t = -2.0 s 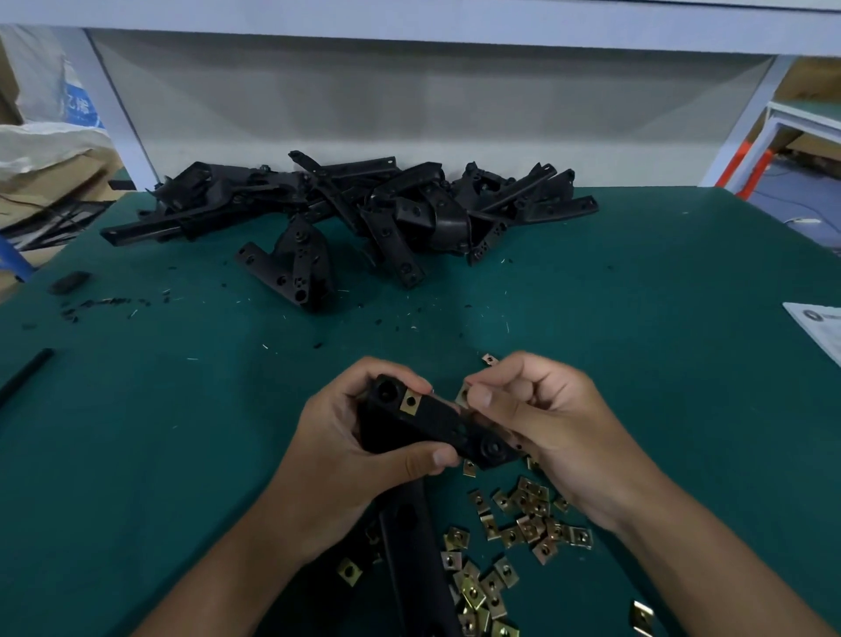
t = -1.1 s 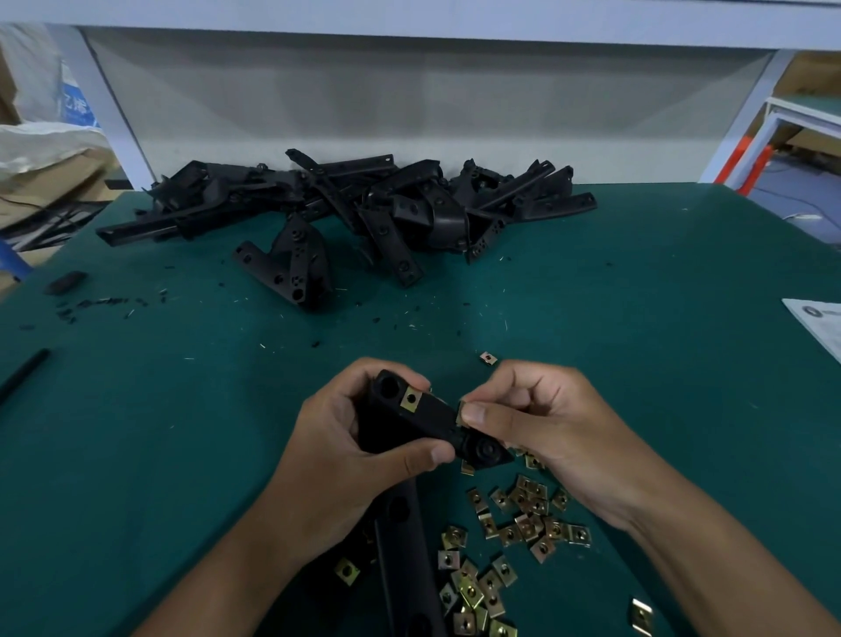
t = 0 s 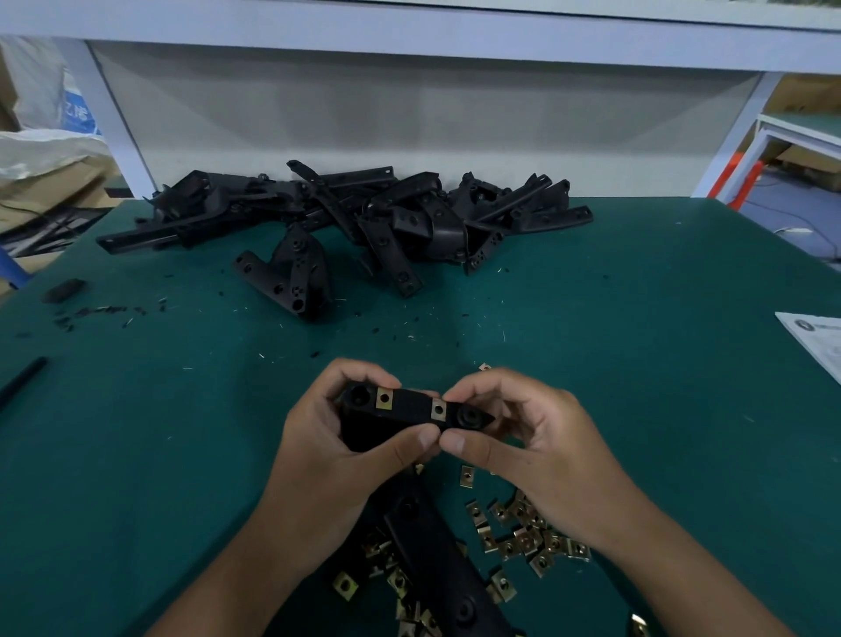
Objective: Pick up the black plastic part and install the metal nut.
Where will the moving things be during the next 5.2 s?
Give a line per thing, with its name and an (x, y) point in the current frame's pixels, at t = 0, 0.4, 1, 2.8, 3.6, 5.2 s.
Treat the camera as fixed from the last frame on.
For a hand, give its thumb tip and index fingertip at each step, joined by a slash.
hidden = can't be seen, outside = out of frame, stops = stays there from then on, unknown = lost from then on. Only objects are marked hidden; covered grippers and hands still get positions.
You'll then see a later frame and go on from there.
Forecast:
black plastic bracket: (282, 280) (282, 280) hidden hidden (294, 367) (364, 457)
left hand: (434, 434)/(400, 392) (437, 425)/(400, 387) outside unknown

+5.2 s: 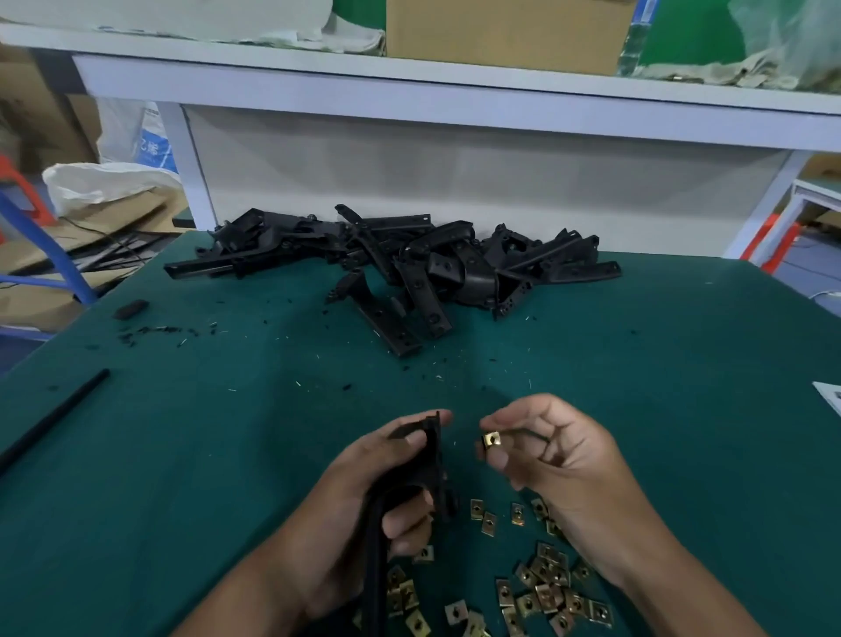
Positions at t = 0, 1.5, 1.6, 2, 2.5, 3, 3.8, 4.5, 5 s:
black plastic bracket: (394, 493) hidden (423, 487) (409, 452) (452, 470) (464, 485) (462, 478) (443, 455) (399, 425)
brass clip nut: (491, 440) (497, 420) (508, 410) (467, 453) (471, 445) (474, 452) (472, 450) (457, 453) (421, 414)
right hand: (486, 459)/(491, 430) (508, 431)/(497, 410) (517, 421)/(507, 401) (473, 459)/(464, 440) (482, 447)/(477, 433) (485, 449)/(475, 435) (483, 449)/(475, 444) (463, 463)/(458, 446) (482, 447)/(474, 391)

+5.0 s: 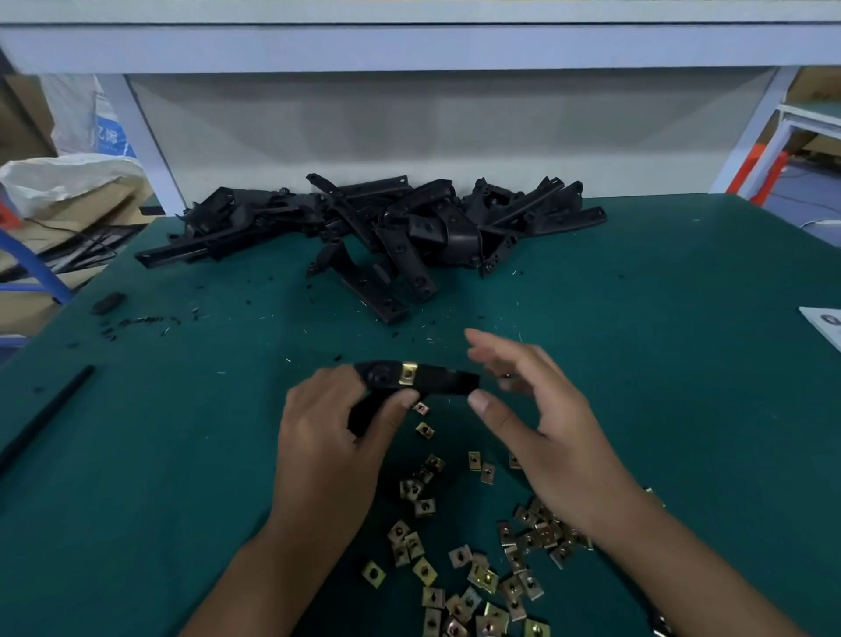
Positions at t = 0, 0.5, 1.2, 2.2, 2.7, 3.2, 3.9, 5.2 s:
black plastic bracket: (388, 387) (371, 403) (399, 424) (396, 425) (388, 413) (425, 385) (459, 385) outside
brass clip nut: (409, 374) (389, 386) (410, 403) (411, 406) (400, 396) (420, 408) (438, 413) outside
brass clip nut: hidden hidden (464, 404) (458, 413) (445, 410) (468, 395) (497, 406) hidden
left hand: (404, 390)/(405, 374) (417, 406)/(387, 393) (459, 440)/(412, 407) (460, 442)/(405, 407) (454, 428)/(398, 396) (436, 412)/(428, 394) (455, 418)/(449, 408) outside
right hand: (472, 400)/(460, 346) (441, 462)/(435, 457) (470, 399)/(459, 388) (465, 406)/(453, 395) (454, 416)/(438, 389) (471, 403)/(463, 377) (489, 403)/(481, 390) unknown

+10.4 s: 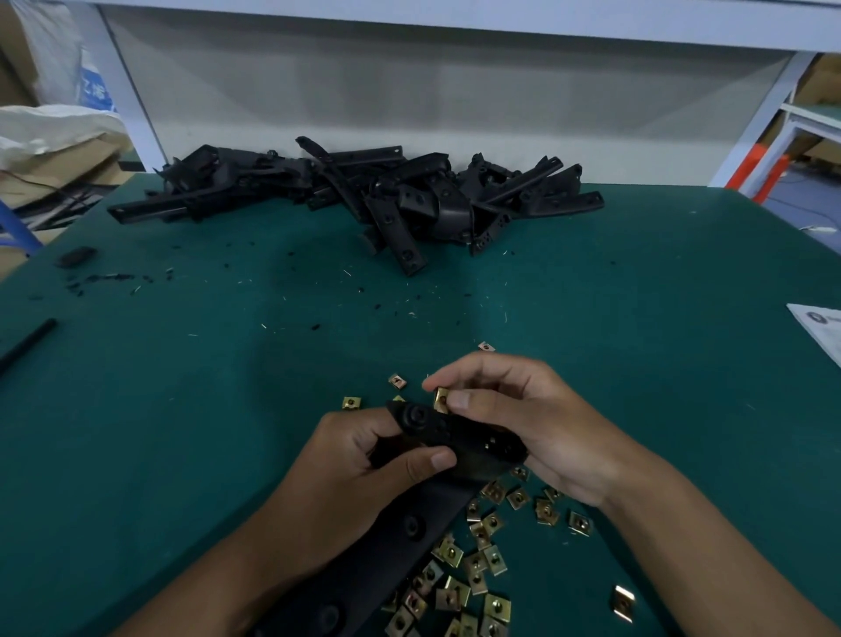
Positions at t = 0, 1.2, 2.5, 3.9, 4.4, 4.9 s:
black plastic bracket: (420, 499) (397, 490) (381, 446) (409, 441) (407, 464) (400, 485)
brass clip nut: (442, 399) (429, 406) (381, 363) (379, 393) (387, 403) (389, 419)
brass clip nut: hidden hidden hidden (461, 352) (454, 374) (445, 400)
left hand: (450, 440)/(458, 432) (433, 441)/(447, 437) (398, 391)/(396, 354) (436, 421)/(428, 380) (437, 442)/(433, 400) (438, 446)/(430, 408)
right hand: (444, 392)/(424, 385) (427, 397)/(416, 392) (435, 403)/(434, 333) (464, 365)/(461, 336) (458, 363)/(442, 356) (444, 386)/(426, 382)

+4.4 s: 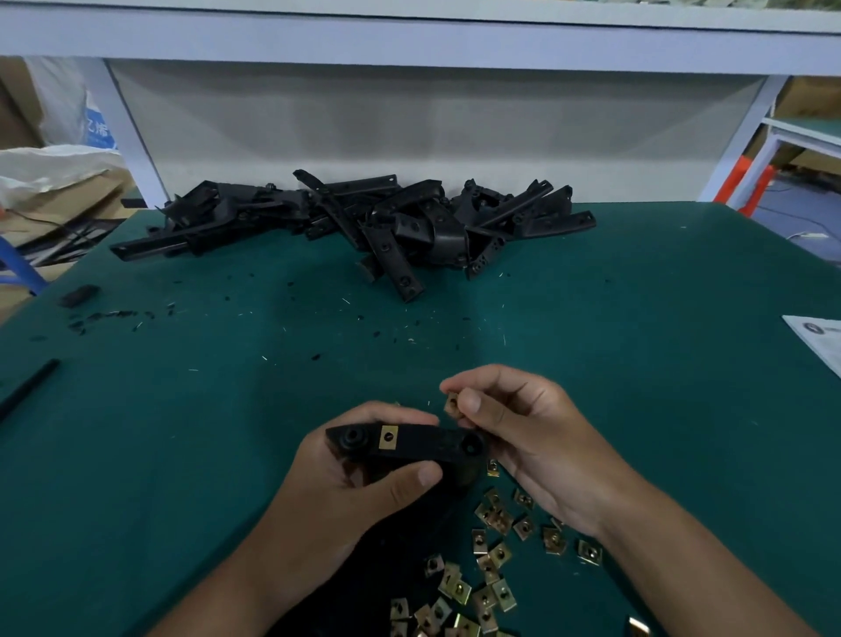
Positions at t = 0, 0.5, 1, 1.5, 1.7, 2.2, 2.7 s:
black plastic bracket: (410, 499) (403, 521) (387, 511) (388, 517) (379, 510) (381, 522) (374, 503)
brass clip nut: (388, 437) (390, 453) (373, 434) (369, 444) (367, 433) (386, 445) (366, 426)
brass clip nut: (453, 405) (445, 431) (432, 417) (421, 417) (425, 414) (442, 449) (421, 425)
left hand: (439, 475)/(434, 432) (440, 479)/(431, 441) (423, 458)/(416, 414) (429, 466)/(408, 423) (414, 465)/(415, 419) (429, 480)/(433, 434) (413, 444)/(417, 404)
right hand: (456, 394)/(441, 387) (444, 417)/(426, 413) (443, 450)/(418, 404) (428, 443)/(410, 394) (436, 439)/(414, 398) (439, 440)/(426, 429) (416, 460)/(415, 411)

